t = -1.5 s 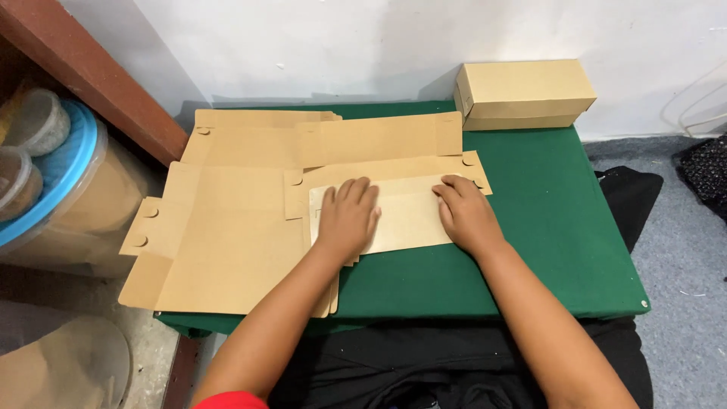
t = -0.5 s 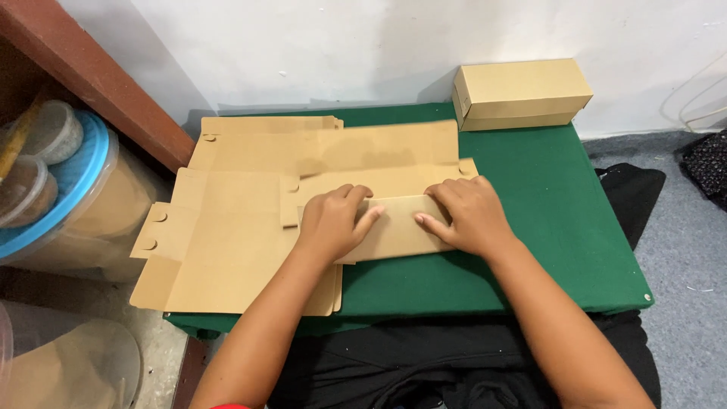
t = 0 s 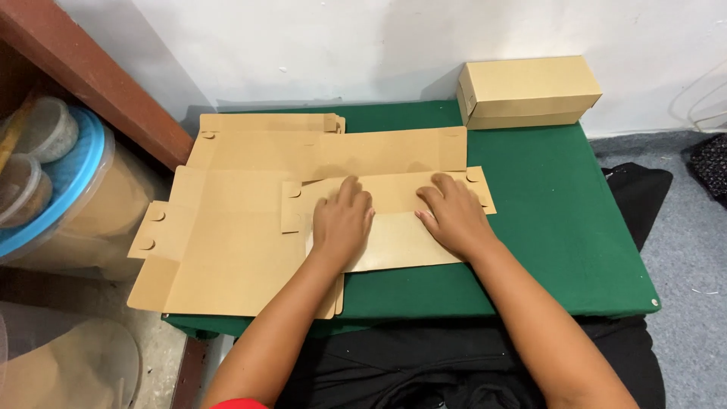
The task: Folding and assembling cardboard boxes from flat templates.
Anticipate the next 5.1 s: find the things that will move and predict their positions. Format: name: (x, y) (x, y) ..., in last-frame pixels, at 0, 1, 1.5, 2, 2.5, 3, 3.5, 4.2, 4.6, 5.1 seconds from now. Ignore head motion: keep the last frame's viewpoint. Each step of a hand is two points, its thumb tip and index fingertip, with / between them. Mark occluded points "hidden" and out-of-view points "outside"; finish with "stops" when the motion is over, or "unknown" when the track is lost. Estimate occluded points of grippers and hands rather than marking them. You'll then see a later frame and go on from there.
left hand: (372, 210)/(365, 199) (371, 192)/(375, 184) (365, 194)/(372, 184) (392, 198)/(396, 189) (356, 194)/(357, 192) (359, 194)/(361, 185) (397, 201)/(401, 193) (394, 189)/(391, 192) (390, 202)/(390, 199) (391, 213)/(380, 188)
right hand: (421, 214)/(421, 193) (442, 187)/(440, 188) (448, 192)/(445, 191) (409, 201)/(407, 199) (458, 192)/(454, 192) (461, 193)/(455, 192) (419, 198)/(415, 198) (419, 200)/(416, 196) (426, 195)/(426, 193) (409, 216)/(421, 185)

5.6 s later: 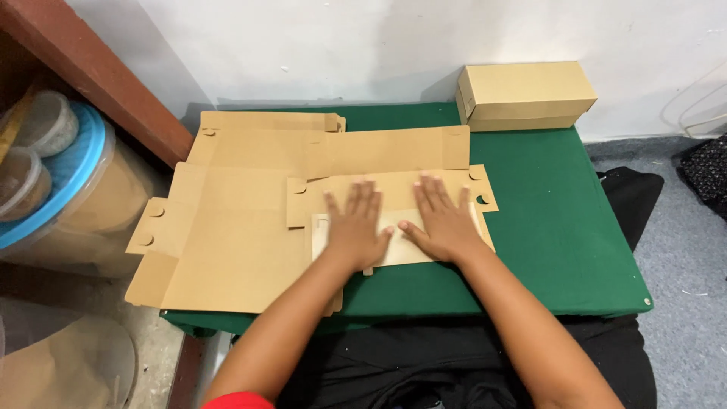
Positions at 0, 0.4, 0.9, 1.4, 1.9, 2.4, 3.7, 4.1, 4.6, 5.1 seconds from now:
brown cardboard box template: (395, 198) (395, 198) (394, 198) (394, 197) (391, 203) (390, 179) (375, 193) (373, 183) (370, 179) (377, 193)
left hand: (391, 229)/(376, 194) (385, 226)/(358, 191) (376, 226)/(348, 189) (366, 218)/(341, 186) (322, 183)/(292, 158) (298, 155)/(299, 153) (258, 144)/(258, 151) (301, 175)/(274, 165) (292, 174)/(273, 166) (298, 182)/(280, 162)
right hand: (400, 224)/(417, 188) (416, 224)/(433, 186) (412, 227)/(429, 189) (444, 212)/(447, 194) (436, 217)/(443, 210) (446, 209)/(460, 204) (469, 199)/(467, 193) (478, 197)/(476, 200) (486, 191)/(477, 186) (480, 189)/(477, 171)

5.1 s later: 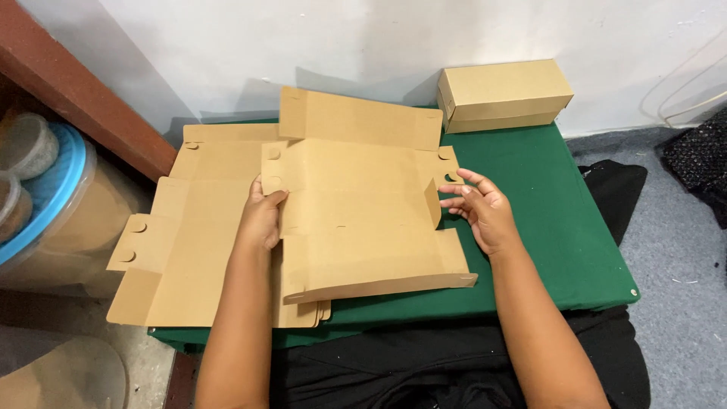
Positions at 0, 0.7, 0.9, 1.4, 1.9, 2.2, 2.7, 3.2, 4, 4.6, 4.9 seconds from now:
brown cardboard box template: (363, 198) (362, 208) (365, 211) (361, 208) (378, 211) (380, 218) (382, 224) (381, 226) (386, 228) (386, 227) (389, 223)
left hand: (284, 191)/(265, 172) (262, 170)/(272, 169) (258, 157)/(271, 161) (284, 184)/(267, 164) (262, 161)/(289, 151) (310, 148)/(311, 129) (348, 160)/(345, 156) (327, 169)/(332, 149) (345, 177)/(335, 157) (340, 170)/(332, 147) (284, 193)/(287, 176)
right hand: (464, 189)/(461, 171) (459, 161)/(461, 156) (456, 162)/(457, 157) (467, 157)/(462, 150) (454, 161)/(455, 149) (433, 158)/(430, 132) (387, 191)/(400, 161) (415, 168)/(414, 151) (395, 180)/(408, 150) (405, 174)/(415, 144) (462, 186)/(461, 157)

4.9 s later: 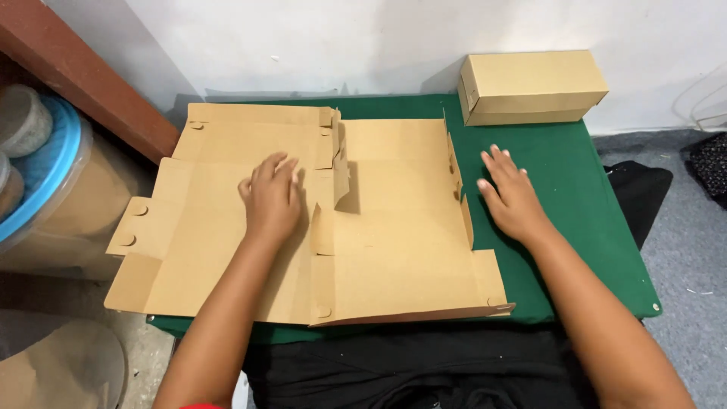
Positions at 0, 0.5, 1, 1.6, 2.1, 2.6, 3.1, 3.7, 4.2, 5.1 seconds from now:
brown cardboard box template: (402, 218) (413, 222) (409, 219) (419, 220) (398, 189) (387, 193) (392, 190) (391, 181) stops
left hand: (295, 181)/(298, 164) (378, 201)/(366, 173) (380, 208)/(370, 180) (372, 208)/(353, 191) (332, 155)/(317, 168) (310, 214)/(305, 191) (339, 189)/(327, 169) (368, 194)/(351, 165) (305, 189)/(322, 165) (369, 195)/(363, 168)
right hand: (482, 184)/(483, 154) (456, 201)/(451, 171) (412, 229)/(425, 191) (454, 209)/(462, 185) (461, 191)/(460, 170) (470, 212)/(469, 210) (458, 198)/(446, 201) (404, 207)/(414, 177) (478, 174)/(461, 155) (415, 208)/(414, 177)

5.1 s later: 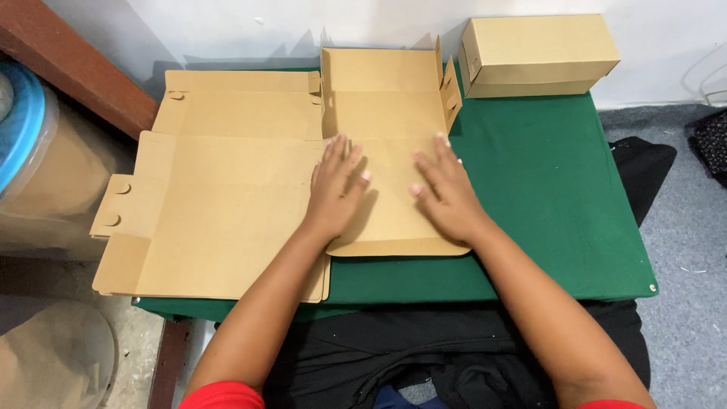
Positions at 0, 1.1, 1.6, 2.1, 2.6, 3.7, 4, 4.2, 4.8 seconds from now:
left hand: (366, 172)/(360, 144) (322, 219)/(290, 162) (348, 214)/(300, 156) (368, 221)/(357, 171) (393, 244)/(374, 194) (377, 204)/(354, 168) (379, 207)/(357, 170) (373, 200)/(347, 162) (382, 196)/(346, 159)
right hand: (415, 187)/(414, 154) (464, 226)/(463, 187) (434, 213)/(461, 157) (398, 229)/(411, 172) (396, 238)/(396, 193) (388, 203)/(413, 165) (385, 203)/(409, 165) (385, 205)/(413, 166) (391, 192)/(410, 157)

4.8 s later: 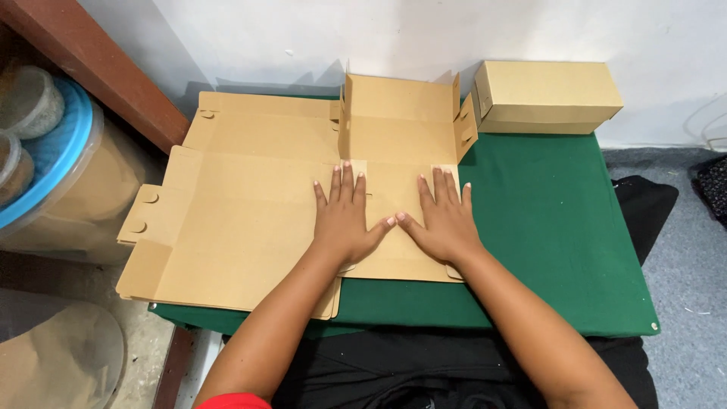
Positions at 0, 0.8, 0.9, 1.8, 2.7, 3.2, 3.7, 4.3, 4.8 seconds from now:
brown cardboard box template: (401, 177) (404, 179) (409, 186) (416, 211) (418, 216) stops
left hand: (394, 216)/(360, 179) (397, 217)/(366, 180) (397, 215)/(372, 184) (394, 192)/(381, 179) (396, 170)/(370, 143) (398, 177)/(372, 146) (413, 196)/(391, 164) (369, 153)/(381, 145) (405, 214)/(374, 175)
right hand: (402, 213)/(421, 180) (412, 217)/(425, 179) (439, 197)/(443, 173) (430, 188)/(437, 182) (429, 177)/(440, 152) (427, 175)/(443, 147) (430, 169)/(445, 145) (425, 212)/(438, 176) (435, 212)/(454, 173)

